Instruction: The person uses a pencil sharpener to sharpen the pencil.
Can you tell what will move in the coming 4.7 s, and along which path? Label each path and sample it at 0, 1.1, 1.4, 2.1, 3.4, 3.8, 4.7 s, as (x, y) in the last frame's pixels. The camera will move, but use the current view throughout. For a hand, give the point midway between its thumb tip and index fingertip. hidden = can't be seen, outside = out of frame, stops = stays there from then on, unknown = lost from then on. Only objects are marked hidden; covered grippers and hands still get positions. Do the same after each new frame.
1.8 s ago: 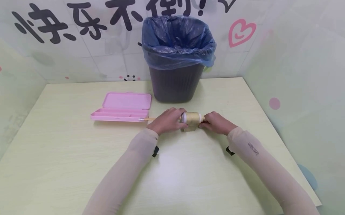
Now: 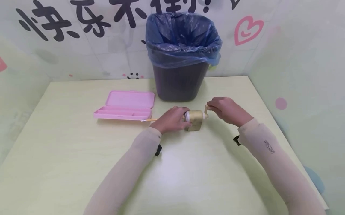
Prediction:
left hand: (185, 120) (186, 120) (190, 122) stops
right hand: (202, 110) (201, 108) (203, 110) (205, 112) (210, 132) (203, 133) (202, 110)

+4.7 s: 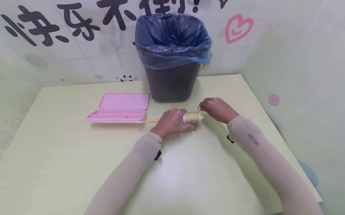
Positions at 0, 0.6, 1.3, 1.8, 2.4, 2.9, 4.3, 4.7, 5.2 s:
right hand: (196, 109) (203, 123) (196, 125) (196, 112) (203, 122) (199, 130) (203, 120) (200, 132) (196, 115)

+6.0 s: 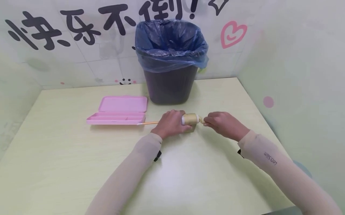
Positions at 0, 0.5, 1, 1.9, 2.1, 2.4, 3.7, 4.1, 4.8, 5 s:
left hand: (183, 125) (183, 125) (183, 125) (184, 125) (183, 125) (183, 125) (183, 125) (183, 124) (180, 122) (175, 118)
right hand: (201, 125) (195, 124) (195, 111) (197, 132) (195, 125) (195, 118) (195, 127) (194, 114) (197, 110) (197, 110)

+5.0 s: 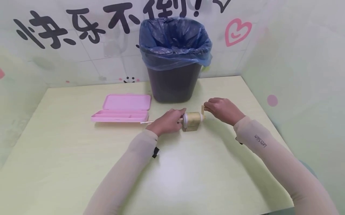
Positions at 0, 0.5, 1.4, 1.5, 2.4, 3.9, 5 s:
orange pencil with eraser: (153, 122) (160, 119) (157, 122) (157, 122) (151, 120) (154, 121) (155, 121)
left hand: (179, 116) (169, 122) (165, 123) (166, 123) (179, 118) (183, 122) (184, 122)
right hand: (200, 109) (201, 109) (200, 109) (200, 109) (197, 112) (198, 132) (200, 109)

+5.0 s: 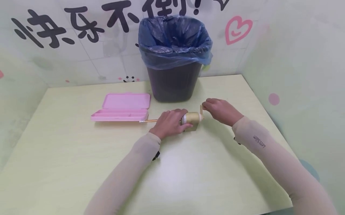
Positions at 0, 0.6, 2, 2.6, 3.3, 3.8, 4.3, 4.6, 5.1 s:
right hand: (200, 109) (197, 124) (201, 110) (196, 111) (197, 122) (201, 132) (202, 115) (199, 108) (196, 113)

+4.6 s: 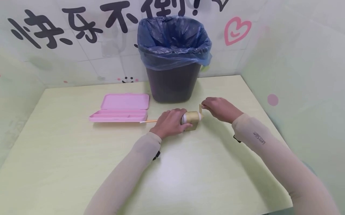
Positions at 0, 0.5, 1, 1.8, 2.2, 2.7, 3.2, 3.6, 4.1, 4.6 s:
right hand: (198, 108) (195, 113) (196, 127) (203, 117) (197, 107) (197, 118) (195, 125) (200, 131) (204, 127) (203, 122)

